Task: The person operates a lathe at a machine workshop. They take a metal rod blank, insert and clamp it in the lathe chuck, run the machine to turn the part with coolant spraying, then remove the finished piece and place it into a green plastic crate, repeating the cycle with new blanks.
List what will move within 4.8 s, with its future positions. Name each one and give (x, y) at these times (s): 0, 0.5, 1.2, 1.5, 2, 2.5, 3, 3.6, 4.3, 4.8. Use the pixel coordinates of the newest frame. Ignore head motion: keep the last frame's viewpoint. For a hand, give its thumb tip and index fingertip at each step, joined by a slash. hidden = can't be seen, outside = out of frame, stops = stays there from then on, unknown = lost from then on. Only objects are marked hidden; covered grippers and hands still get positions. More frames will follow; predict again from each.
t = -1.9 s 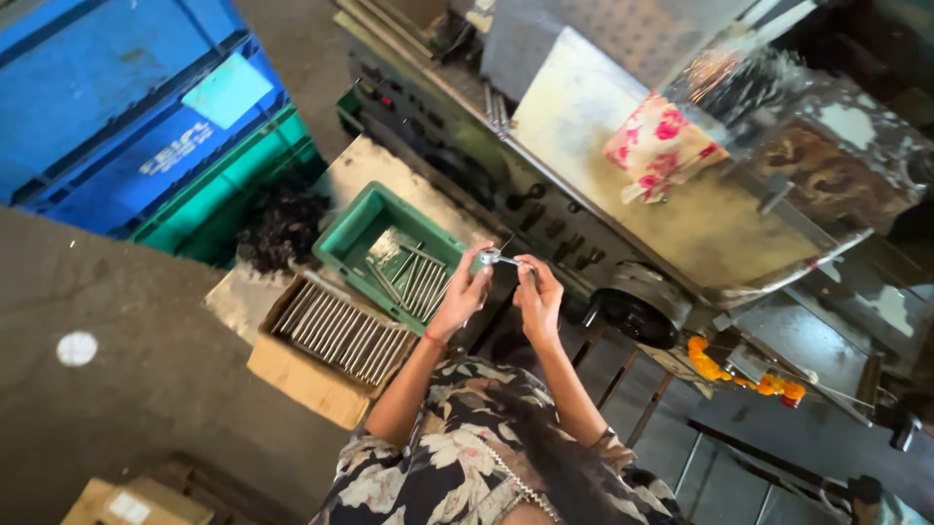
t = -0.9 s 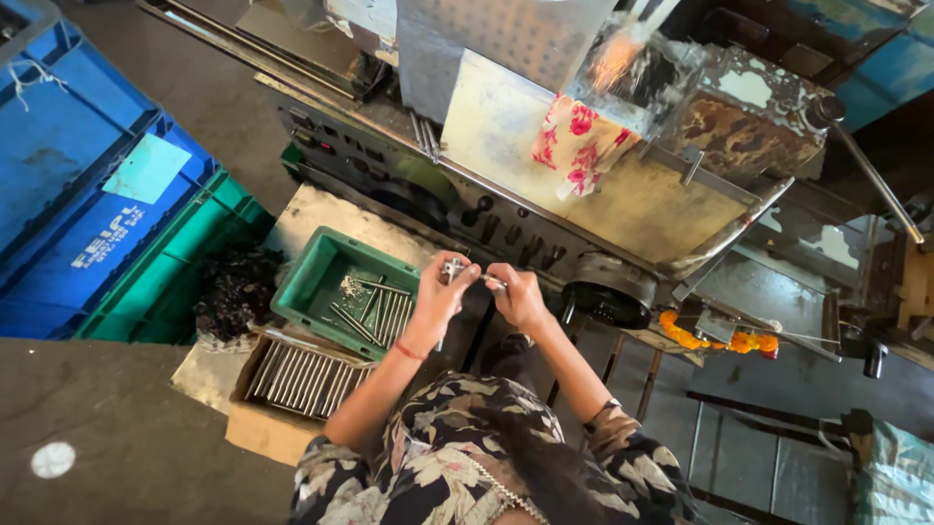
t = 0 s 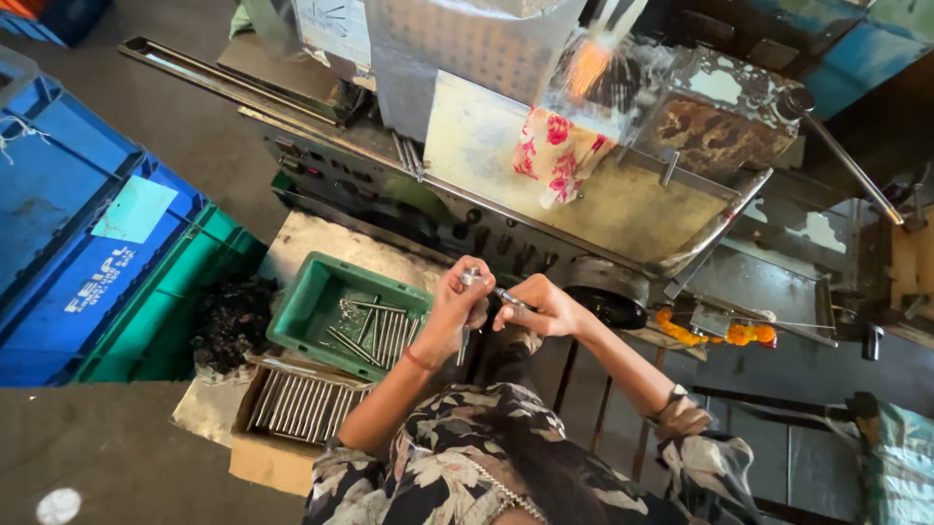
steel ring clamp (lathe dog): (471, 277) (462, 288) (340, 340) (405, 266) hidden hidden hidden hidden (583, 38) (563, 49)
steel rod: (464, 338) (454, 349) (371, 368) (424, 293) (567, 165) (593, 111) (586, 112) (587, 102) (602, 67) (586, 71)
steel rod: hidden hidden hidden hidden hidden (645, 9) (645, 9) (645, 9) (644, 13) (625, 22)
small metal wrench key: (511, 299) (502, 309) (564, 319) (619, 243) hidden hidden hidden hidden hidden hidden
long metal tailstock lever: (854, 168) (854, 168) (854, 168) (854, 168) (843, 155) (836, 176) (837, 179) (839, 177) (846, 168) (849, 161)
left hand: (489, 280)/(483, 280) (483, 286)/(476, 290) (333, 329)/(341, 348) (401, 245)/(401, 266) (603, 101)/(597, 106) (598, 46)/(586, 52) (587, 53)/(584, 57) (584, 45)/(578, 45) (608, 33)/(592, 35) (589, 40)/(566, 44)
right hand: (503, 312)/(500, 323) (495, 315)/(500, 335) (552, 307)/(561, 324) (611, 235)/(624, 256) (876, 169)/(873, 188) (888, 197)/(872, 227) (892, 207)/(875, 237) (892, 211)/(876, 240) (906, 209)/(892, 234) (910, 209)/(896, 230)

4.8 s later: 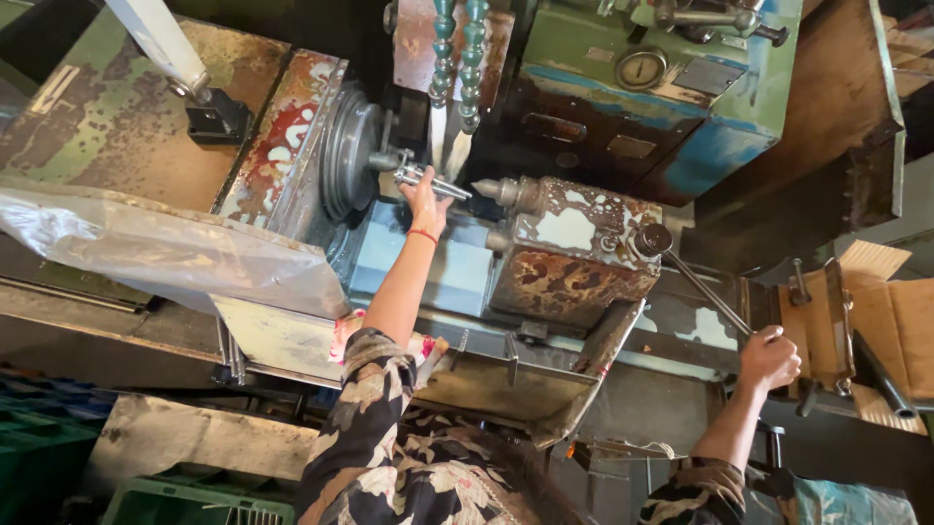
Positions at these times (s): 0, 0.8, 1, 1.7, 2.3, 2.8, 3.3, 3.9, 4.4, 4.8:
steel ring clamp (lathe dog): (400, 178) (394, 181) (396, 180) (310, 339) (200, 504) outside outside outside outside outside
steel rod: (436, 190) (436, 186) (439, 186) (319, 344) outside outside outside outside outside outside
small metal wrench key: hidden hidden hidden hidden (254, 474) (252, 512) outside outside outside outside
long metal tailstock lever: (712, 296) (709, 308) (722, 312) (701, 325) (701, 325) hidden hidden hidden hidden hidden
bunch of steel rods: (251, 515) (251, 515) (251, 515) (251, 515) (251, 515) (251, 515) (251, 515) (251, 515) (265, 521) (272, 524)
left hand: (431, 160)/(411, 160) (423, 156)/(406, 156) (422, 150)/(410, 154) (342, 323)/(342, 338) (222, 461)/(231, 486) outside outside (262, 500)/(261, 488) (274, 513)/(279, 506) outside
right hand: (783, 319)/(775, 335) (758, 340)/(755, 353) (752, 348)/(767, 349) (622, 451)/(613, 463) (272, 473)/(274, 483) (237, 510)/(237, 519) outside outside/(450, 515) outside outside/(446, 524)

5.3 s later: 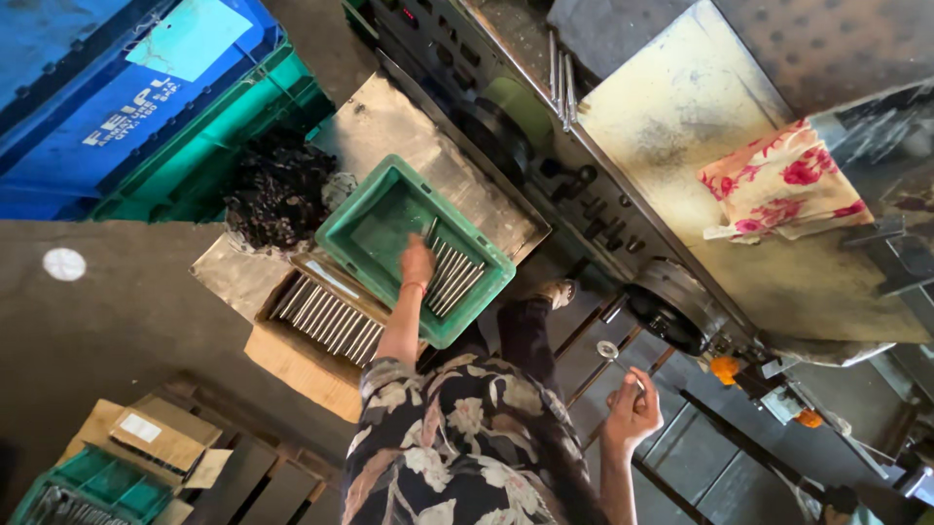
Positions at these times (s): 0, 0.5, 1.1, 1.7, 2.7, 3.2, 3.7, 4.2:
steel ring clamp (lathe dog): (607, 350) (602, 350) (599, 343) (598, 341) (598, 340) (593, 348) (584, 339) (587, 342)
small metal wrench key: (635, 381) (629, 380) (625, 372) (624, 371) (624, 366) (618, 374) stops
bunch of steel rods: (447, 271) (447, 276) (444, 272) (435, 268) (422, 251) stops
left hand: (431, 244)/(424, 233) (429, 241)/(432, 235) (460, 258)/(468, 246) (489, 266)/(497, 255) (411, 264)/(403, 230) (407, 242)/(410, 246) (426, 230)/(427, 221) (414, 251)/(414, 252)
right hand: (629, 376)/(631, 370) (625, 377)/(626, 371) (621, 371)/(624, 364) (619, 367)/(623, 360) (619, 366)/(622, 357) (616, 374)/(619, 366) (606, 364)/(611, 356) (609, 368)/(613, 360)

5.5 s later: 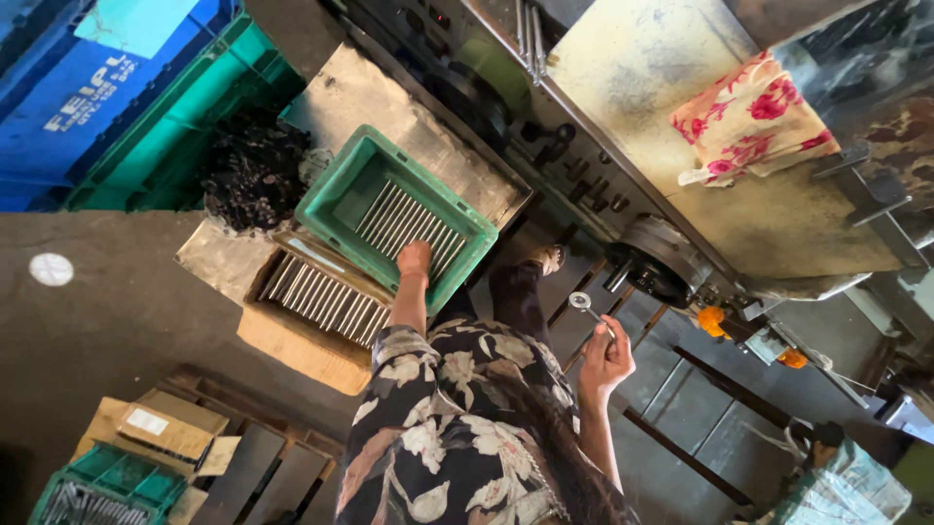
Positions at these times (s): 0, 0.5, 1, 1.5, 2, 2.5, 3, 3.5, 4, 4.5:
steel ring clamp (lathe dog): (579, 300) (571, 283) (557, 287) (553, 298) (540, 297) (535, 283) (586, 258) (586, 263) (597, 245) (634, 264)
steel rod: hidden hidden hidden (388, 310) (379, 310) (408, 325) (556, 252) (565, 264) (585, 251) (622, 267)
small metal wrench key: (606, 327) (595, 305) (584, 307) (582, 316) (569, 310) (566, 299) (618, 277) (618, 283) (627, 264) (652, 290)
left hand: (423, 246)/(425, 247) (352, 273)/(350, 277) (380, 300)/(374, 293) (389, 316)/(389, 318) (378, 316)/(377, 317) (401, 343)/(404, 331) (557, 262)/(561, 236) (587, 271)/(589, 240) (620, 267)/(614, 250) (659, 281)/(649, 269)
right hand: (601, 327)/(605, 318) (593, 308)/(596, 299) (579, 306)/(582, 296) (576, 316)/(578, 305) (563, 313)/(567, 302) (559, 298)/(562, 286) (615, 279)/(612, 266) (625, 289)/(615, 274) (629, 264)/(614, 270) (644, 290)/(655, 280)

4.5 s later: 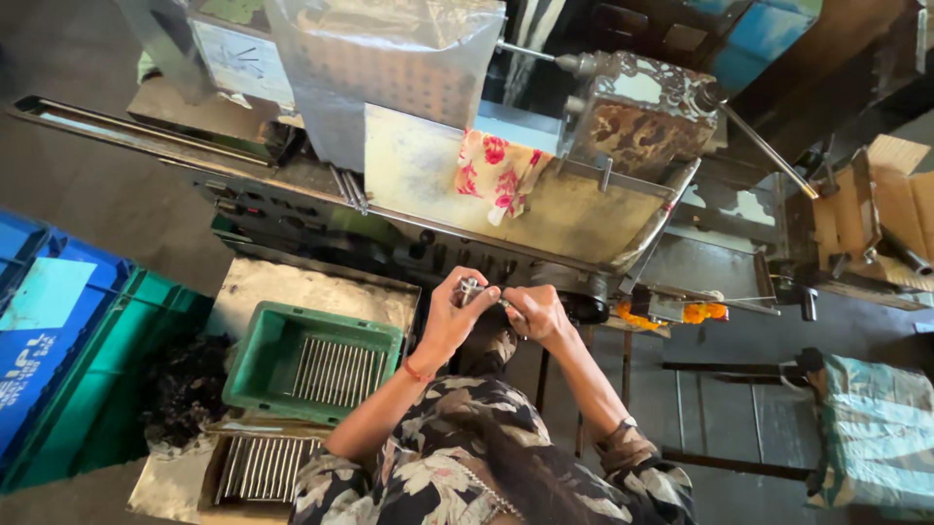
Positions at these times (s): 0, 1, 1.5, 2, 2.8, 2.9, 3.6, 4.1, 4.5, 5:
steel ring clamp (lathe dog): hidden (498, 48) (498, 48) (498, 48) (483, 59) (483, 57) (522, 70) (361, 254) (339, 315) (327, 361)
steel ring clamp (lathe dog): (467, 287) (537, 201) (565, 82) (535, 74) (491, 63) (492, 62) (498, 43) (498, 43) hidden hidden
steel rod: (527, 52) (527, 52) (527, 52) (527, 52) (515, 61) (515, 62) (523, 84) (364, 261) (342, 322) (329, 366)
steel rod: (463, 295) (528, 212) (553, 135) (520, 109) (516, 74) (516, 74) (526, 50) (526, 50) (526, 50) hidden
small metal wrench key: (509, 303) (570, 231) hidden hidden hidden hidden hidden (691, 148) (593, 201) (477, 265)
long metal tailstock lever: (769, 150) (769, 150) (769, 150) (748, 172) (756, 157) (753, 157) (771, 145) (771, 145) hidden hidden
left hand: (497, 291)/(486, 287) (560, 205)/(552, 206) (573, 74)/(569, 82) (524, 55)/(512, 53) (516, 49)/(490, 51) (516, 48)/(490, 50) (536, 89)/(523, 108) (380, 246)/(380, 271) (354, 303)/(351, 320) (342, 347)/(331, 360)
right hand: (503, 306)/(507, 295) (565, 234)/(551, 254) (733, 147)/(727, 150) (794, 189)/(790, 213) (799, 186)/(794, 206) (796, 192)/(792, 212) (655, 308)/(649, 320) (700, 172)/(692, 188) (713, 287)/(686, 276) (671, 404)/(656, 404)

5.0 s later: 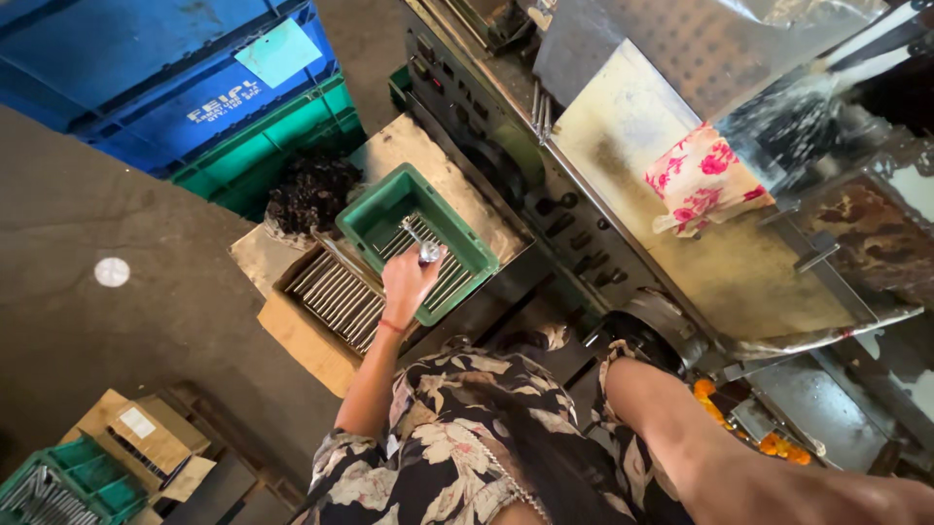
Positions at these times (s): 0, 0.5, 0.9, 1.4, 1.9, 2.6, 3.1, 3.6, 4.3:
steel ring clamp (lathe dog): (429, 252) (445, 232) (439, 246) (429, 256) (428, 235) (593, 303) (546, 306) (536, 304) (494, 254)
steel rod: (428, 257) (442, 236) (439, 248) (430, 258) (430, 238) (455, 285) (452, 293) (452, 293) hidden
steel rod: hidden hidden hidden hidden hidden hidden hidden (395, 332) (470, 269)
small metal wrench key: (616, 262) (481, 246) (483, 253) (475, 243) (475, 243) (621, 335) (579, 330) (571, 327) (529, 267)
left hand: (446, 249)/(430, 253) (456, 228)/(458, 231) (464, 233)/(452, 256) (459, 237)/(438, 258) (453, 222)/(449, 240) (457, 277)/(459, 271) (395, 337)/(391, 342) (408, 321)/(396, 337) (476, 261)/(475, 253)
right hand: outside (486, 252)/(485, 252) (489, 244)/(479, 256) (478, 242)/(465, 247) (465, 239)/(466, 232) (621, 336)/(621, 330) (578, 330)/(578, 324) (567, 325)/(568, 319) (525, 270)/(526, 260)

